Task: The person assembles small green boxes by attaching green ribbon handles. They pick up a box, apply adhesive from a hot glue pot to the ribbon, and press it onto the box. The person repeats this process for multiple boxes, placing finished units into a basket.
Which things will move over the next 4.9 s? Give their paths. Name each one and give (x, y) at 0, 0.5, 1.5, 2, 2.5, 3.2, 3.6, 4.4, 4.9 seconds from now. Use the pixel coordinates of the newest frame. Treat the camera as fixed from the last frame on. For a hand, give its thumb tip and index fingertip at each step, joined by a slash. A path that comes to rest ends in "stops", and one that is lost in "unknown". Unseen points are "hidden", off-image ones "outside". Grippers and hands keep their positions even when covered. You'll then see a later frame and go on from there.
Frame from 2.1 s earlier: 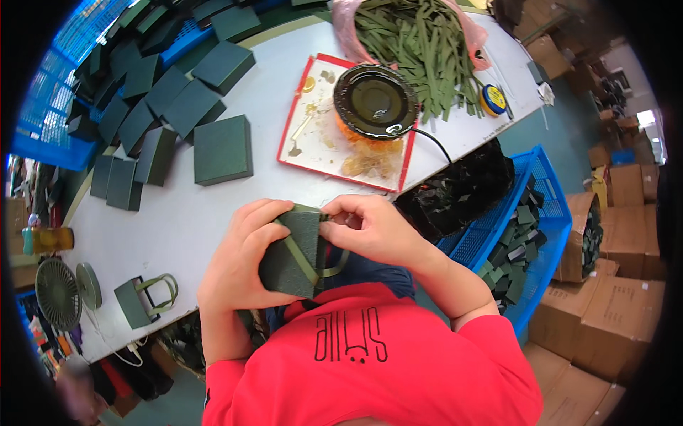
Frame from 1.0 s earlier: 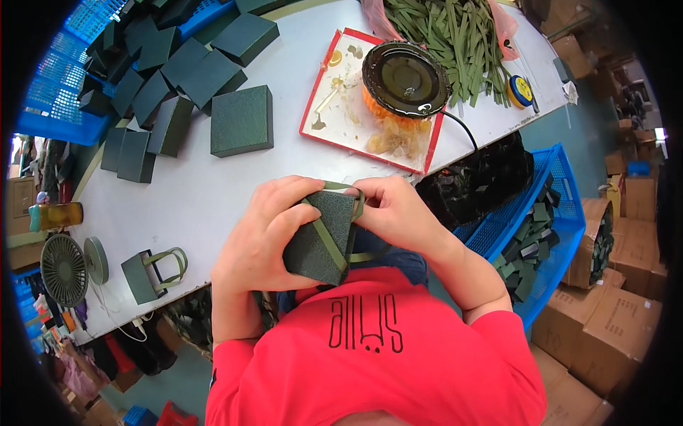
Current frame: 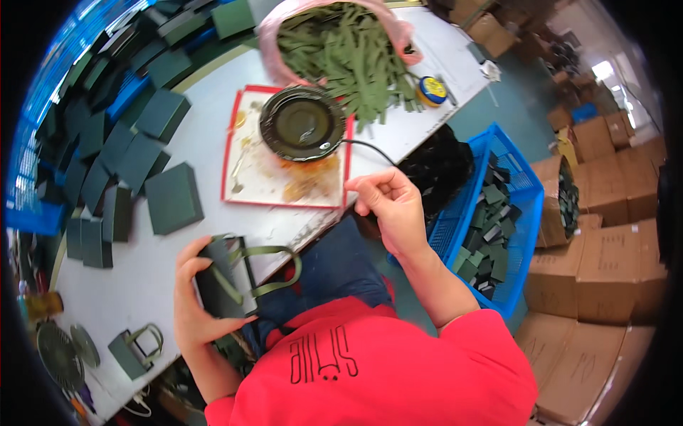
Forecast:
green box with ribbon handles: (225, 277) (207, 262) (203, 277) (203, 285) (203, 291) (203, 292) (205, 292) (204, 288) (206, 285)
utility knife: (449, 94) (451, 92) (369, 153) (254, 249) (249, 246) (248, 247) stops
left hand: (255, 313)/(209, 263) (230, 291)/(195, 265) (239, 300)/(201, 265) stops
right hand: (367, 182)/(364, 183) (452, 90)/(458, 89) (440, 162)/(426, 134) (276, 248)/(269, 231) (264, 239)/(260, 226) (265, 244)/(259, 229) stops

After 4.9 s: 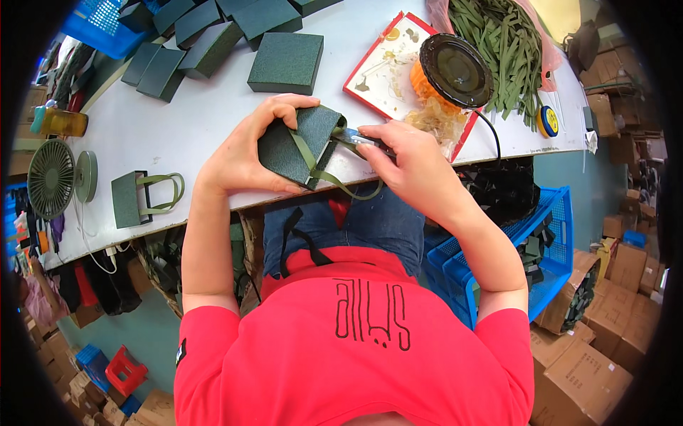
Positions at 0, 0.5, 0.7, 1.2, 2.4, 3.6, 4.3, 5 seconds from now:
green box with ribbon handles: (301, 145) (299, 146) (299, 145) (293, 141) (283, 154) (124, 208) stops
utility knife: (363, 140) (408, 149) (565, 134) (558, 134) hidden (561, 137) stops
left hand: (299, 191)/(287, 130) (298, 194)/(285, 131) (296, 192)/(281, 132) (293, 193)/(273, 129) (289, 195)/(271, 141) (394, 185)/(409, 171) (414, 214)/(422, 189) (367, 149)/(363, 168)
right hand: (367, 150)/(365, 134) (432, 162)/(424, 143) (555, 152)/(558, 140) (563, 137)/(565, 138) (400, 165)/(392, 151) (393, 200)/(394, 168) (402, 192)/(403, 163) (450, 216)/(448, 196)

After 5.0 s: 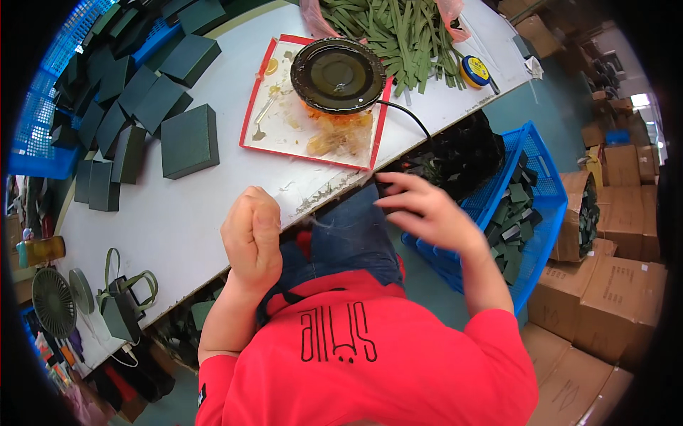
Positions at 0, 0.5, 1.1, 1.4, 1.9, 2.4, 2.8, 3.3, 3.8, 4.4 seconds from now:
green box: (190, 142) (190, 142) (191, 141) (207, 187) (208, 178) (196, 190) (149, 208) (212, 207) stops
green ribbon strip: hidden hidden hidden hidden (407, 66) (414, 51) (450, 54) (396, 206) (376, 157) (378, 156)
left hand: (268, 206)/(276, 221) (336, 236)/(340, 217) (211, 172)/(188, 129) (219, 217)/(185, 162) (226, 202)/(188, 151) (207, 226)/(168, 165) (191, 229)/(105, 183) (230, 236)/(196, 168) (230, 239)/(197, 172) (231, 239)/(193, 174)
right hand: (398, 218)/(387, 199) (575, 147)/(579, 147) (415, 82)/(405, 70) (404, 86)/(391, 76) (411, 73)/(408, 64) (428, 61)/(421, 55) (500, 58)/(499, 48) (388, 130)/(384, 133) (377, 110)/(374, 119) (384, 114)/(387, 124)

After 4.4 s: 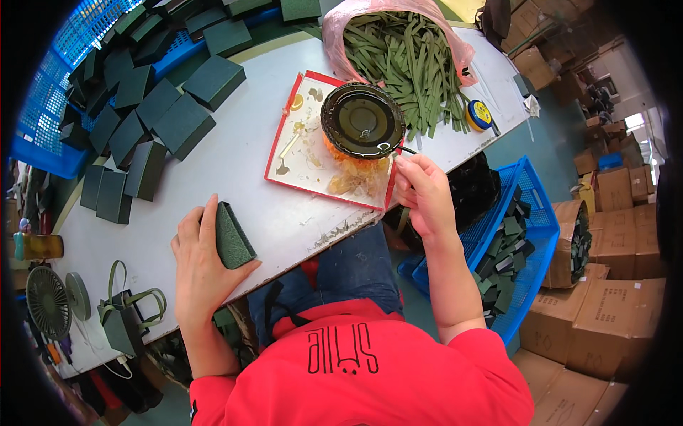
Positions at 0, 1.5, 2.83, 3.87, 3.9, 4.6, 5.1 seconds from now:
green box: (232, 236) (278, 255) (273, 244) (274, 250) (278, 250) (288, 252) (296, 254)
green ribbon strip: (393, 197) (312, 275) (323, 255) (348, 220) (349, 220) (353, 223) (354, 264)
left hand: (246, 265)/(215, 199) (301, 290)/(283, 202) (298, 271)/(269, 193) (292, 282)/(265, 206) (295, 283)/(270, 207) unknown
right hand: (401, 159)/(402, 168) (303, 275)/(316, 276) (319, 282)/(307, 287) (402, 172)/(389, 170) (401, 171)/(388, 170) (390, 154)/(385, 167) (371, 211)/(368, 221)

